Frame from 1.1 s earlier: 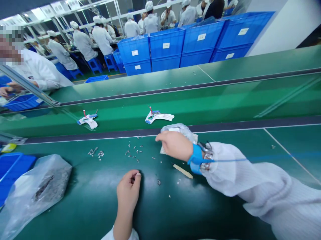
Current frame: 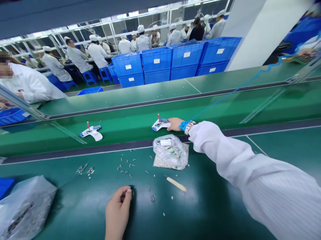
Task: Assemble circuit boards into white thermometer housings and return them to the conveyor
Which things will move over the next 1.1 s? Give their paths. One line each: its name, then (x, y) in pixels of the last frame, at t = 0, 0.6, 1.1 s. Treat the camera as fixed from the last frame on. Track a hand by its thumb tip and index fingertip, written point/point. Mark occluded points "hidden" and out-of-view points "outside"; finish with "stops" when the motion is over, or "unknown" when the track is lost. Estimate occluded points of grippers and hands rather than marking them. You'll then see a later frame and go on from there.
white thermometer housing with circuit board: (162, 124) (187, 191) (215, 239)
left hand: (131, 188)/(131, 191) (154, 189)/(158, 173) (186, 204)/(185, 197)
right hand: (166, 127)/(167, 125) (198, 216)/(177, 211) (218, 214)/outside

